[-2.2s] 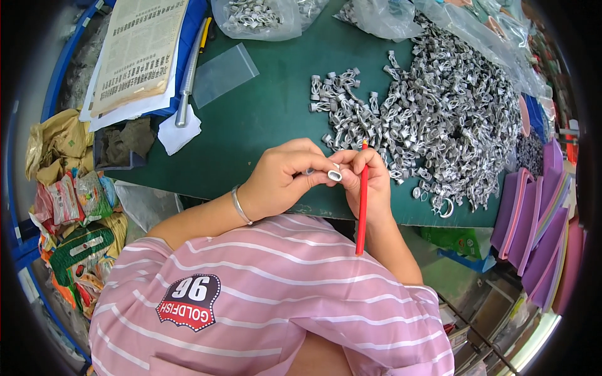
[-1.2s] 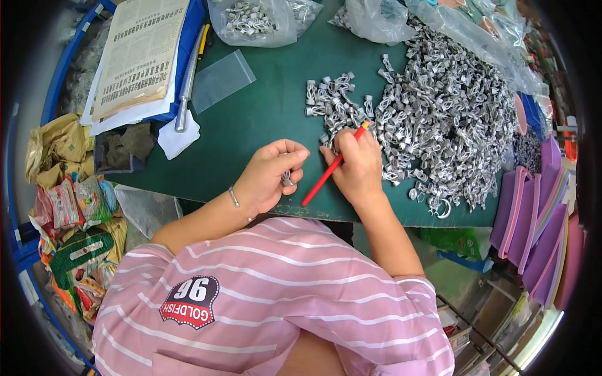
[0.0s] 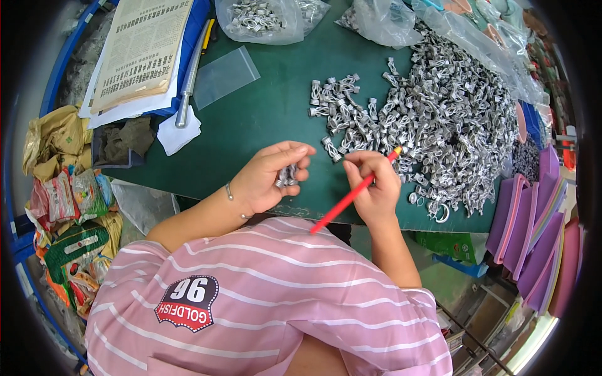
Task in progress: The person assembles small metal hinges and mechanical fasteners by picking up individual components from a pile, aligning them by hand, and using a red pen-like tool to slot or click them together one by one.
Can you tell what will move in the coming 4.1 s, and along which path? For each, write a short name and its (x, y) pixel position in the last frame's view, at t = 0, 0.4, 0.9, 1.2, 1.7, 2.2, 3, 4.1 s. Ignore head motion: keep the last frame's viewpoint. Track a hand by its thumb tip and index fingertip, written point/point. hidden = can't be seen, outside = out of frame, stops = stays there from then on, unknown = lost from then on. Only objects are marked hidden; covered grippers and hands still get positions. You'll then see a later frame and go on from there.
red pencil: (355, 191) (337, 180) (338, 181) (363, 198) (348, 210) (340, 144) (350, 190) (331, 170)
bunch of silver metal links: (286, 176) (285, 158) (288, 158) (292, 165) (296, 173) (126, 218) hidden hidden
small silver metal link: (330, 149) (326, 148) (328, 146) (321, 166) (329, 179) hidden hidden hidden
small silver metal link: hidden hidden hidden hidden hidden hidden (317, 153) (268, 141)
left hand: (305, 149)/(313, 153) (308, 157)/(309, 149) (312, 162)/(309, 143) (318, 172)/(320, 159) (318, 173)/(330, 167) (118, 199)/(123, 203) (299, 158)/(304, 139) (290, 143)/(292, 135)
right hand: (343, 169)/(362, 173) (338, 162)/(343, 160) (333, 161)/(347, 162) (336, 169)/(352, 168) (326, 190)/(360, 188) (338, 134)/(349, 126) (331, 160)/(351, 158) (314, 138)/(331, 144)

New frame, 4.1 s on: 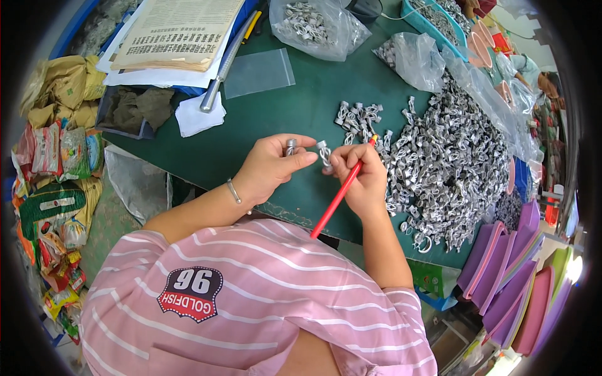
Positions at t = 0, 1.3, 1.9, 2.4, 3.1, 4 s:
red pencil: (343, 188) (351, 215) (345, 157) (359, 206) (356, 213) (349, 205)
small silver metal link: (291, 148) (303, 163) (285, 145) (306, 164) (308, 168) (295, 160)
small silver metal link: (325, 156) (337, 179) hidden hidden (313, 173) (306, 165)
small silver metal link: hidden hidden hidden (332, 174) (345, 183) (339, 173)
left hand: (312, 155)/(314, 147) (325, 173)/(333, 166) (305, 150)/(303, 146) (326, 176)/(330, 164) (331, 184)/(335, 172) (323, 165)/(328, 166)
right hand: (334, 155)/(349, 164) (336, 191)/(369, 197) (347, 146)/(359, 146) (346, 175)/(362, 179) (344, 192)/(376, 194) (343, 179)/(361, 185)

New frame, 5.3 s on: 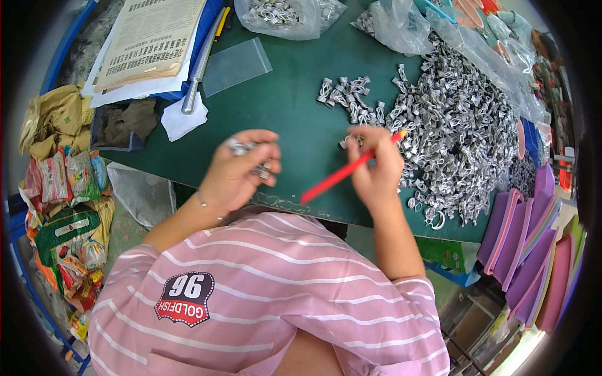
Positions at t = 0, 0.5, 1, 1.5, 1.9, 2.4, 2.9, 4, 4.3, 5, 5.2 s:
red pencil: (353, 167) (332, 154) (329, 171) (338, 196) (351, 196) (373, 198) (342, 166) (351, 199) (345, 195) (331, 132) (323, 132)
small silver metal link: (237, 147) (173, 160) (191, 154) (228, 164) (235, 167) (234, 12) hidden hidden hidden hidden hidden
small silver metal link: hidden (195, 173) (220, 168) (242, 163) (248, 167) hidden hidden hidden hidden hidden hidden
small silver metal link: (262, 171) (210, 155) (228, 153) (263, 173) (269, 177) (265, 27) hidden hidden hidden hidden hidden
small silver metal link: (350, 142) (322, 130) (315, 137) (316, 139) (316, 139) (316, 139) (316, 139) (317, 169) (321, 170) (272, 158) (275, 147)
left hand: (260, 146)/(269, 138) (194, 153)/(208, 130) (219, 149)/(229, 129) (256, 161)/(268, 151) (263, 166)/(275, 156) (268, 14)/(269, 11) (147, 170)/(166, 188) (306, 176)/(309, 158) (309, 180)/(313, 162) (277, 134)/(291, 145) (267, 127)/(289, 131)
right hand: (344, 147)/(363, 151) (339, 136)/(341, 134) (323, 148)/(327, 131) (289, 172)/(291, 172) (303, 166)/(306, 170) (339, 168)/(337, 168) (335, 139)/(339, 135) (329, 172)/(343, 170) (326, 177)/(347, 172) (325, 120)/(338, 114) (319, 122)/(327, 114)

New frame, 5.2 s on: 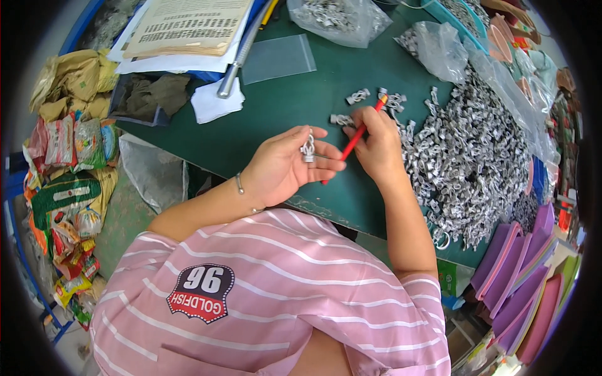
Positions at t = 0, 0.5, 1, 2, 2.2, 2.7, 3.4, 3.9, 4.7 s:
red pencil: (355, 140) (372, 193) (373, 200) (370, 199) (366, 201) (364, 124) (372, 191) (370, 208) (371, 169)
small silver metal link: (308, 148) (319, 152) (322, 165) (303, 155) (310, 167) (295, 161) (305, 157) (309, 168) hidden
small silver metal link: (355, 130) (357, 159) (353, 168) hidden hidden hidden hidden hidden hidden
small silver metal link: (340, 119) (347, 143) (347, 143) (339, 161) (347, 173) hidden hidden hidden hidden
small silver metal link: (357, 96) (357, 96) (357, 96) (357, 96) (357, 96) (357, 96) (342, 161) (353, 177) hidden
left hand: (306, 126)/(326, 134) (337, 158)/(339, 149) (341, 180)/(345, 163) (331, 164)/(332, 155) (339, 181)/(346, 167) (308, 134)/(313, 140) (332, 165)/(335, 156) (337, 175)/(345, 167) (156, 176)/(153, 178)
right hand: (352, 130)/(362, 124) (360, 167)/(380, 168) (357, 176)/(380, 175) (352, 168)/(370, 173) (350, 178)/(372, 180) (359, 111)/(376, 107) (354, 165)/(373, 163) (350, 188)/(386, 186) (370, 157)/(387, 157)

